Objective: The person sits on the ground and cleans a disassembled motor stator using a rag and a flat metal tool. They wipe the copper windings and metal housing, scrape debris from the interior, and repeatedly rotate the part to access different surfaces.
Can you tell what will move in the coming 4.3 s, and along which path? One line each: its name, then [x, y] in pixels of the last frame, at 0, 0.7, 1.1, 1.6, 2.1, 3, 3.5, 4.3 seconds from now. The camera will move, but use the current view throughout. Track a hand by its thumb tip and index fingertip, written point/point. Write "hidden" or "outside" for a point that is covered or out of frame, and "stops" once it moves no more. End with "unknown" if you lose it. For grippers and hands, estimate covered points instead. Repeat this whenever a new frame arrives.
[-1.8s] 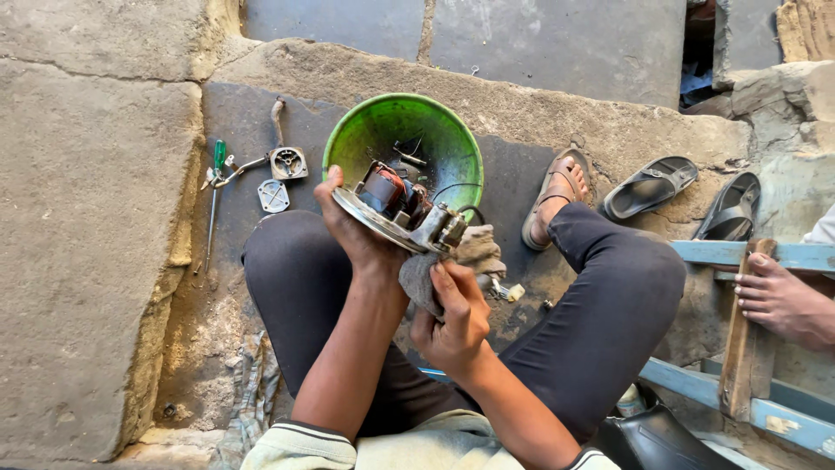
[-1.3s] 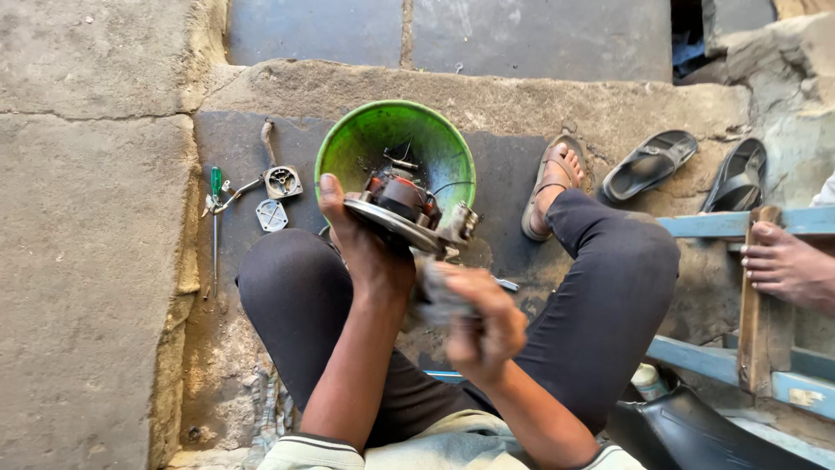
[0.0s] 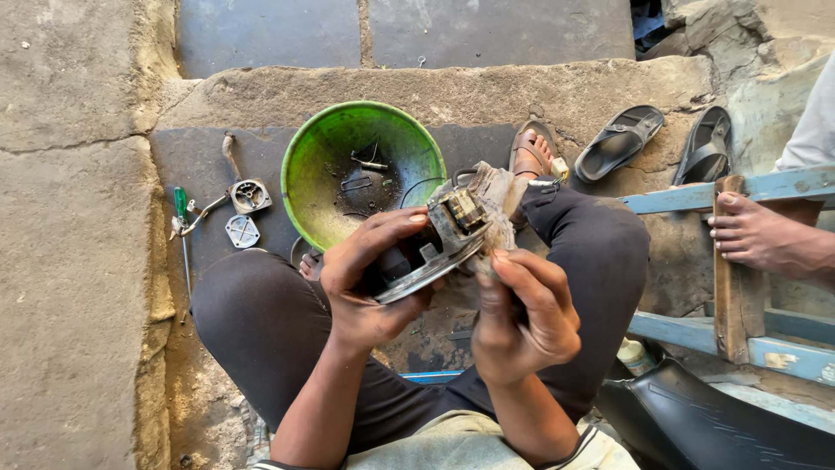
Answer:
motor stator with copper coils and cable: [428, 248] [435, 269] [437, 272] [423, 271] [381, 257] [442, 247] [444, 256] [455, 258]
grey cloth rag: [493, 215] [480, 214] [479, 286] [492, 269] [525, 247] [410, 174] [378, 168] [399, 171]
left hand: [434, 285]/[419, 221] [439, 298]/[421, 246] [443, 298]/[420, 253] [433, 298]/[407, 254] [396, 278]/[356, 242] [449, 282]/[434, 241] [455, 300]/[458, 267] [452, 300]/[462, 265]
right hand: [487, 267]/[500, 258] [501, 251]/[512, 238] [532, 307]/[524, 276] [491, 280]/[470, 261] [628, 275]/[623, 265] [485, 292]/[482, 267] [505, 264]/[508, 279] [488, 270]/[500, 285]

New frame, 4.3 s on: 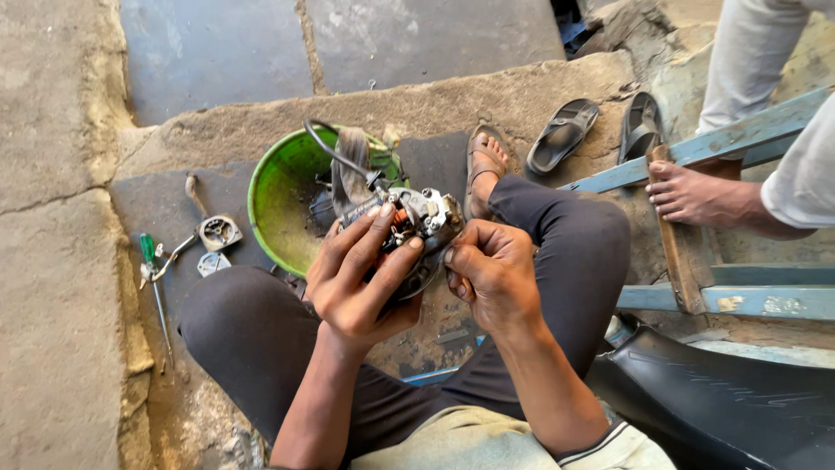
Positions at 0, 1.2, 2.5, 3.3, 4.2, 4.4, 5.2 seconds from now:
motor stator with copper coils and cable: [411, 235] [456, 261] [400, 243] [398, 249] [398, 247] [403, 247] [385, 246]
grey cloth rag: [352, 170] [450, 194] [472, 185] [497, 191] [507, 195] [502, 195] [501, 211]
left hand: [416, 276]/[417, 239] [452, 309]/[455, 281] [407, 275]/[378, 241] [400, 292]/[373, 250] [410, 281]/[376, 246] [406, 281]/[379, 246] [393, 275]/[369, 246]
right hand: [448, 249]/[461, 260] [479, 220]/[460, 224] [424, 284]/[434, 269] [451, 246]/[457, 232] [459, 236]/[464, 231] [451, 251]/[463, 231] [445, 253]/[456, 229]

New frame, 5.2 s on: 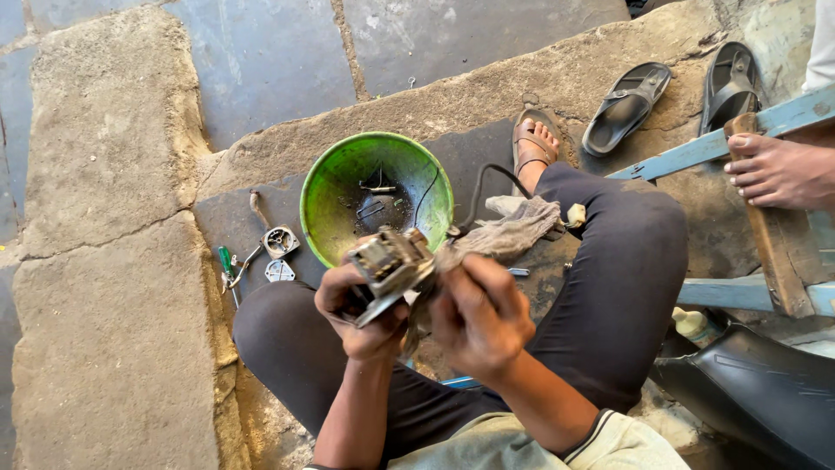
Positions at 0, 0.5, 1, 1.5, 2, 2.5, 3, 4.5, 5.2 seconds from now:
motor stator with copper coils and cable: [389, 274] [361, 282] [354, 280] [376, 286] [348, 289] [350, 289] [352, 286] [355, 246] [312, 240]
grey cloth rag: [502, 235] [498, 225] [506, 216] [514, 205] [525, 222] [522, 220] [522, 222] [553, 233] [559, 261]
left hand: [398, 303]/[372, 276] [382, 318]/[348, 291] [371, 317]/[327, 282] [381, 325]/[348, 284] [356, 329]/[331, 273] [356, 327]/[326, 271] [353, 322]/[334, 263] [367, 281]/[319, 231] [301, 270]/[268, 232]
right hand: [447, 281]/[451, 259] [422, 287]/[428, 264] [468, 265]/[463, 254] [434, 279]/[447, 255] [435, 260]/[436, 256] [433, 278]/[418, 258] [431, 274]/[419, 255] [479, 286]/[492, 276] [489, 355]/[495, 315]

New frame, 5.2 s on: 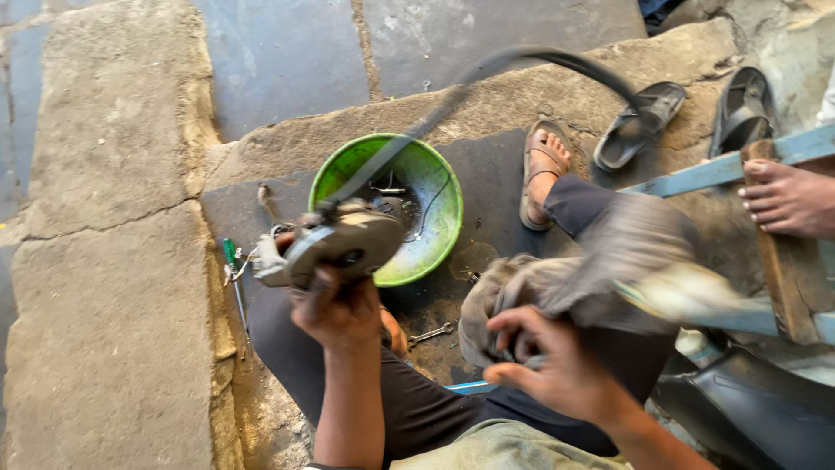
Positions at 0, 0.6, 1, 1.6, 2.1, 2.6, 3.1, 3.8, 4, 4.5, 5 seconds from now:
motor stator with copper coils and cable: [333, 245] [281, 270] [275, 260] [308, 250] [304, 240] [232, 254] [192, 276] [357, 274] [363, 274] [354, 284] [349, 292]
grey cloth rag: [574, 281] [480, 225] [504, 234] [568, 154] [566, 188] [526, 338] [631, 367] [430, 246] [428, 276] [428, 268] [449, 277]
left hand: [321, 276]/[288, 235] [289, 304]/[228, 263] [302, 273]/[237, 258] [350, 258]/[275, 252] [340, 231]/[274, 242] [263, 235]/[205, 265] [218, 265]/[162, 287] [352, 290]/[314, 279] [367, 299]/[326, 286] [331, 321]/[303, 283] [301, 324]/[303, 287]
right hand: [499, 369]/[507, 330] [550, 225]/[566, 182] [538, 192]/[528, 168] [643, 106]/[636, 104] [663, 190]/[645, 170] outside outside [447, 269]/[437, 247] [439, 303]/[423, 282] [436, 273]/[439, 256] [444, 292]/[451, 267]

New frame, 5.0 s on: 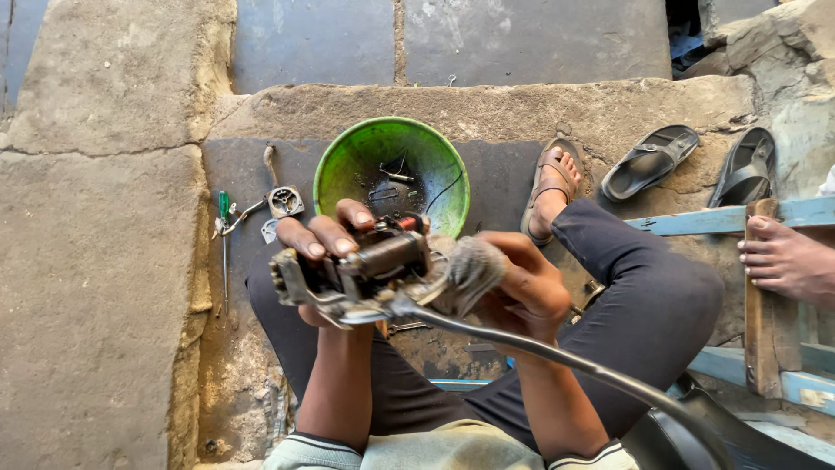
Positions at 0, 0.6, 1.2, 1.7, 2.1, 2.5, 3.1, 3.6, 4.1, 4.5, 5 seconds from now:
motor stator with copper coils and cable: [365, 268] [409, 241] [379, 266] [369, 265] [386, 245] [408, 252] [153, 293] [243, 329] [261, 313] [275, 302] [291, 288]
grey cloth rag: [467, 272] [467, 274] [399, 238] [522, 261] [485, 275] [457, 285] [574, 240] [569, 227] [563, 216] [576, 210] [584, 205]
left hand: [313, 290]/[320, 254] [324, 253]/[386, 172] [336, 291]/[346, 188] [338, 307]/[318, 179] [408, 300]/[351, 200] [426, 260]/[366, 186] [146, 300]/[69, 296] [200, 337]/[229, 331] [249, 308]/[263, 330] [291, 212]/[275, 197] [394, 161]/[390, 155]
right hand: [459, 286]/[471, 263] [472, 300]/[479, 295] [400, 293]/[401, 251] [573, 269]/[572, 234] [421, 312]/[404, 293] [474, 275]/[476, 277] [640, 178]/[644, 170] [638, 181]/[640, 173] [633, 179]/[638, 167] [666, 177]/[659, 165] [682, 190]/[675, 187]

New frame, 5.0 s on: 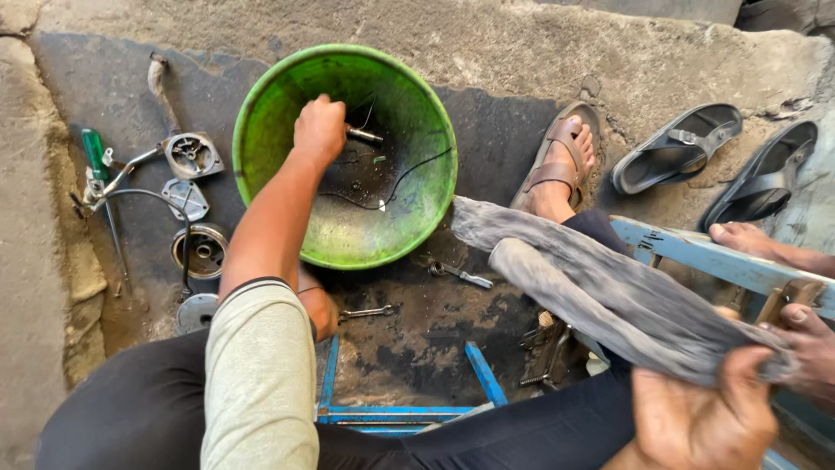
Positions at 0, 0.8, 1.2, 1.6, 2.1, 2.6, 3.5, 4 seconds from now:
grey cloth rag: [613, 294] [543, 342] [475, 337] [540, 317] [446, 348] [449, 328] [460, 370] [446, 364]
flat black metal plate with holes: hidden [420, 289] [432, 344] [449, 426] [436, 358] [420, 341] [431, 382] [446, 365]
left hand: [350, 120]/[345, 109] [388, 298]/[375, 291] [443, 412]/[436, 411] [422, 441]/[417, 439] [433, 427]/[434, 423] [405, 422]/[402, 423] [415, 416]/[433, 424] [400, 402]/[414, 413]
right hand: [769, 349]/[755, 330] [551, 370]/[561, 339] [487, 338]/[487, 323] [633, 279]/[612, 273] [476, 315]/[455, 311] [460, 311]/[449, 301] [468, 361]/[478, 353] [492, 341]/[470, 312]

